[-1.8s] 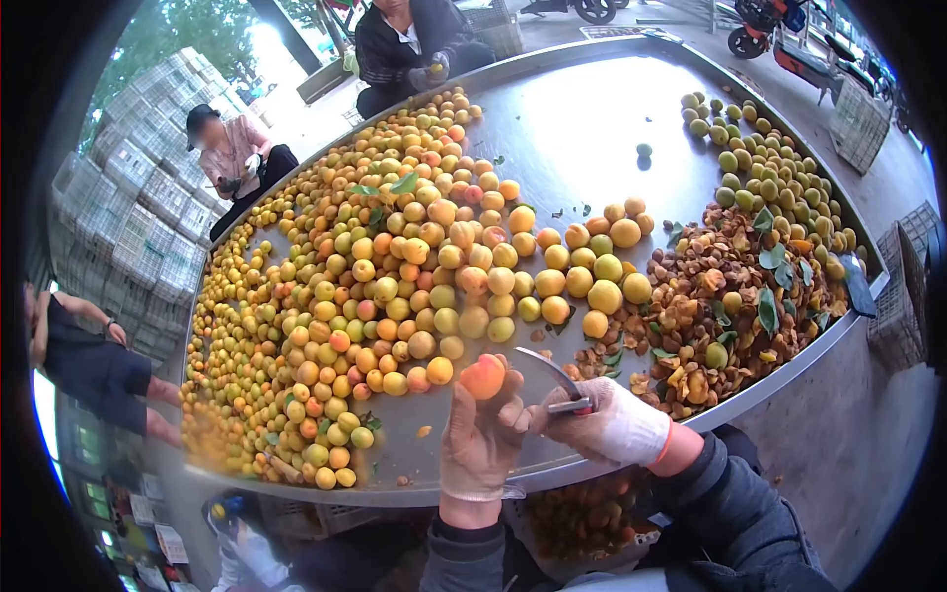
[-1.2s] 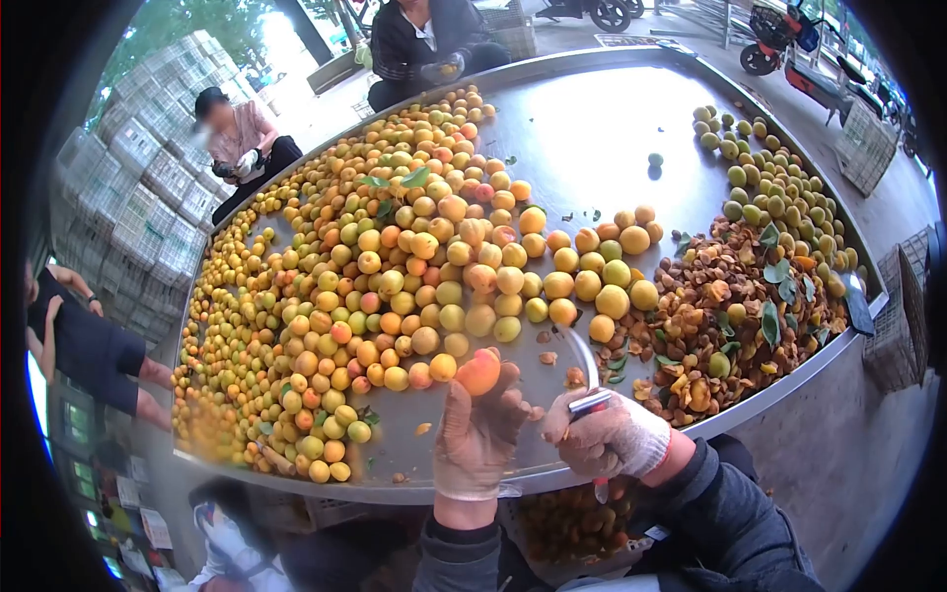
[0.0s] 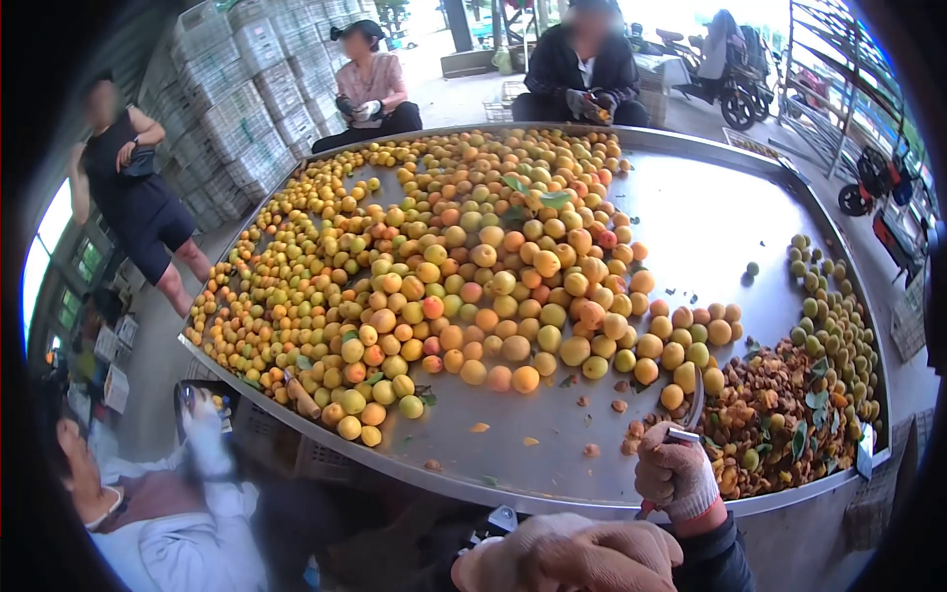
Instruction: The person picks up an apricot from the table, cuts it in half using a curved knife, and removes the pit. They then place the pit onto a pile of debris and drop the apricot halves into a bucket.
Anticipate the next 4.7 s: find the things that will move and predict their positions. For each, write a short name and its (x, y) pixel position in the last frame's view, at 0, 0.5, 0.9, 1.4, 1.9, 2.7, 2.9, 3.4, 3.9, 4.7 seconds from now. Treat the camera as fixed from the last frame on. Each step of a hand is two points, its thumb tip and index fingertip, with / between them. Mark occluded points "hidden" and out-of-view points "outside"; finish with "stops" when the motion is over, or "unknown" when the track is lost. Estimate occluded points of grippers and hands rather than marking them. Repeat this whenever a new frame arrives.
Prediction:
left hand: outside outside outside (497, 392)/(545, 350) (517, 381)/(557, 355) (526, 385)/(544, 361) (530, 388)/(540, 363) (538, 390)/(542, 362) (538, 390)/(544, 363) (546, 392)/(547, 365)
right hand: (656, 451)/(654, 453) (648, 451)/(645, 453) (649, 449)/(645, 450) (649, 446)/(643, 441) (669, 427)/(662, 418) (650, 436)/(644, 425) stops

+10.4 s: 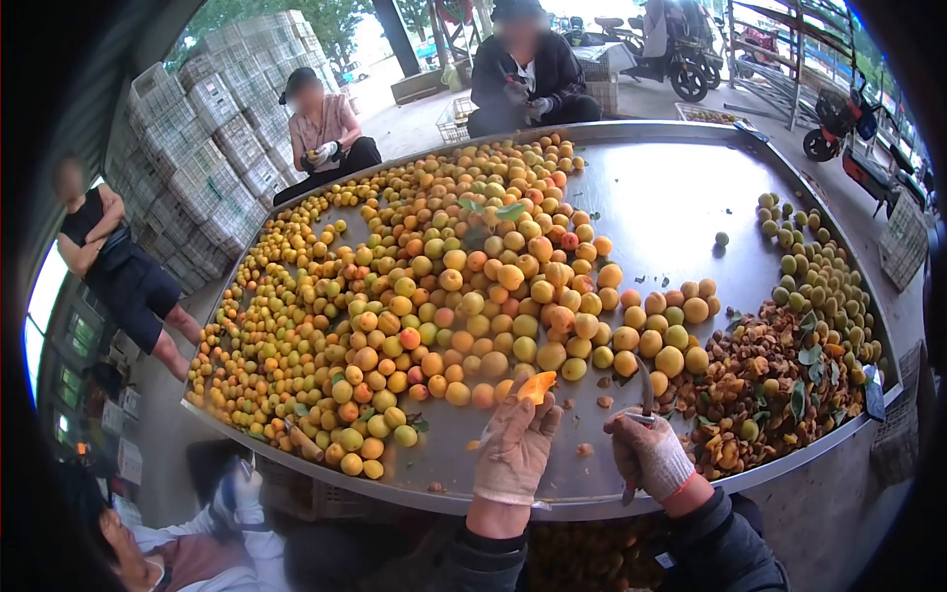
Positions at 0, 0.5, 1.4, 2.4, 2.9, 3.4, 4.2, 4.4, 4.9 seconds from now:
red-orange apricot half: (537, 386) (537, 386) (537, 387) (547, 389) (547, 400) (529, 400) (500, 393) (543, 527) (546, 542)
left hand: (526, 405)/(526, 375) (525, 404)/(527, 376) (525, 403)/(526, 376) (537, 406)/(533, 371) (528, 406)/(547, 381) (499, 399)/(525, 379) (476, 401)/(509, 379) (473, 523)/(550, 482) outside

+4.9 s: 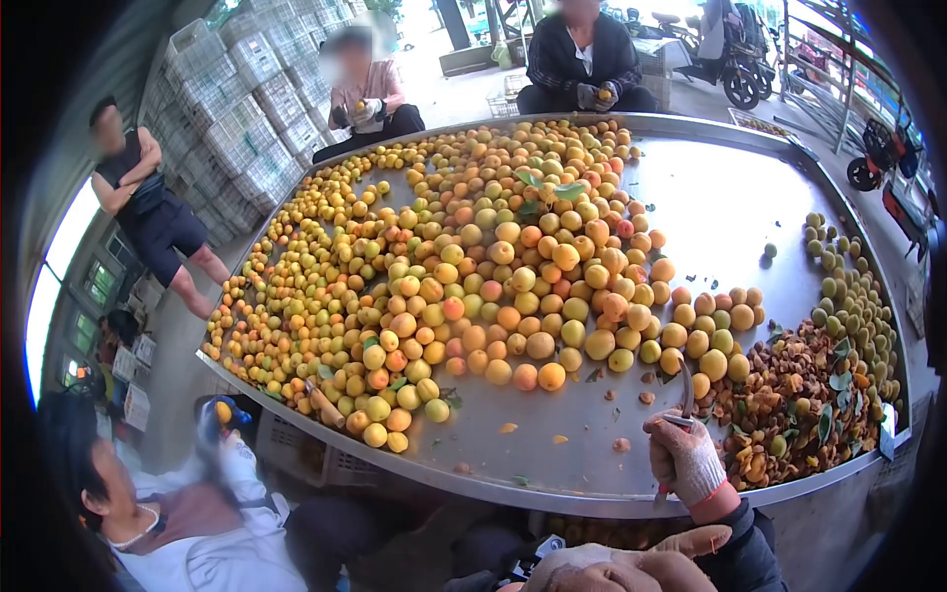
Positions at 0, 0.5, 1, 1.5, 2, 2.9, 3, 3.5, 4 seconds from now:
curved knife: (687, 407) (688, 406) (711, 391) (752, 381) (752, 382) (780, 375) (781, 375) (762, 381) (754, 369)
red-orange apricot half: (634, 545) (641, 563) (635, 406) (632, 400) (623, 398) stops
left hand: outside (579, 568)/(667, 539) (602, 407)/(627, 390) (608, 400)/(628, 384) (594, 397)/(617, 382) (606, 396)/(624, 384) stops
right hand: (658, 424)/(653, 434) (660, 427)/(654, 430) (678, 410)/(677, 418) (722, 385)/(716, 395) (724, 387)/(724, 412) (755, 375)/(743, 383) stops

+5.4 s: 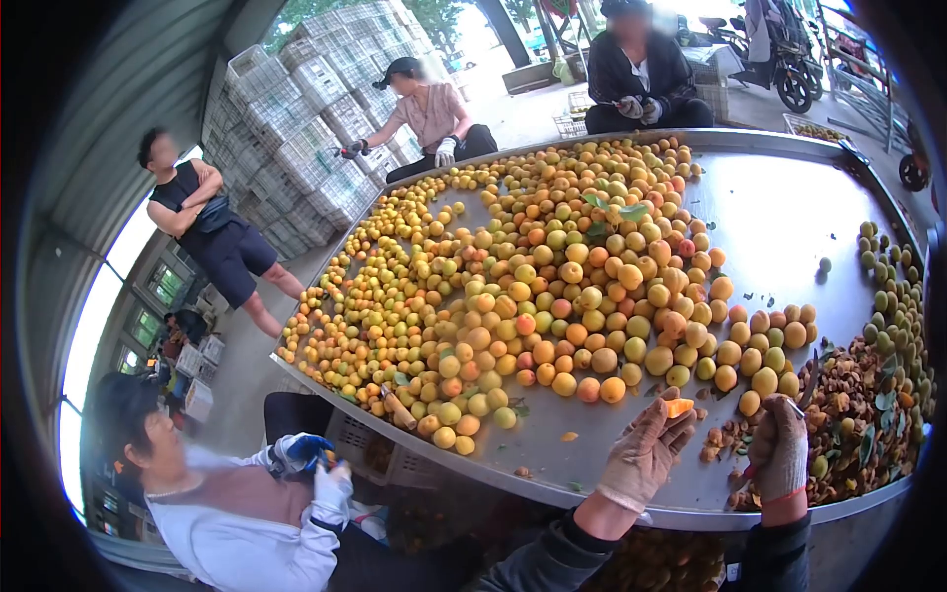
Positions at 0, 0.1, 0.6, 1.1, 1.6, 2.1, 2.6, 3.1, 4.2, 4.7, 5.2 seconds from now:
curved knife: (805, 398) (805, 397) (804, 398) (799, 400) (798, 400) (788, 403) (782, 406) (789, 405) (776, 407) stops
left hand: (655, 406)/(672, 392) (655, 406)/(673, 393) (659, 406)/(675, 392) (656, 409)/(673, 394) (644, 406)/(669, 395) (631, 406)/(666, 395) (645, 411)/(674, 401) (659, 410)/(676, 400) (645, 408)/(667, 396) stops
right hand: (780, 398)/(771, 405) (779, 399)/(771, 404) (780, 398)/(769, 405) (773, 400)/(764, 408) (773, 403)/(768, 421) (764, 408)/(755, 419) (762, 408)/(747, 417) (768, 407)/(756, 425) (754, 409)/(742, 424) stops

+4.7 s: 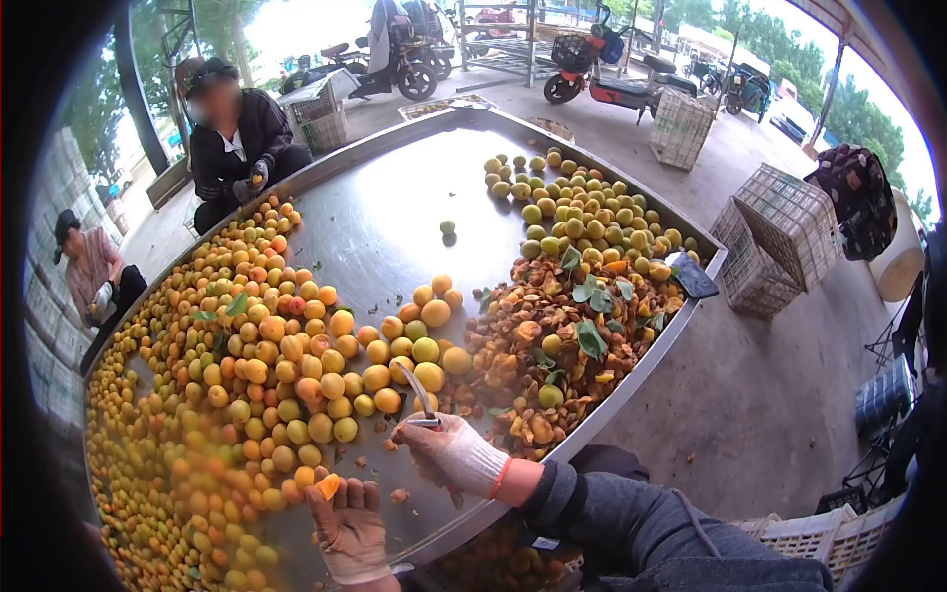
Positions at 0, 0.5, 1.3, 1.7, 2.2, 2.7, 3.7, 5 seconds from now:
curved knife: (426, 407) (428, 406) (430, 405) (427, 408) (421, 413) (420, 412) (394, 466) (428, 412)
red-orange apricot half: (329, 485) (324, 487) (325, 487) (350, 536) hidden hidden hidden hidden
whole orange apricot: (305, 477) (305, 477) (305, 477) (305, 477) (305, 477) (305, 477) (305, 477) (347, 470)
left hand: (304, 497)/(318, 471) (301, 498)/(314, 470) (300, 497)/(310, 469) (308, 545)/(339, 509) outside (338, 580)/(421, 569) (376, 484)/(368, 460) (359, 492)/(328, 456)
right hand: (403, 427)/(407, 446) (403, 429)/(402, 443) (403, 427)/(400, 442) (401, 431)/(397, 442) (393, 435)/(396, 445) (396, 433)/(399, 446) (397, 485)/(388, 479) (411, 447)/(407, 443)

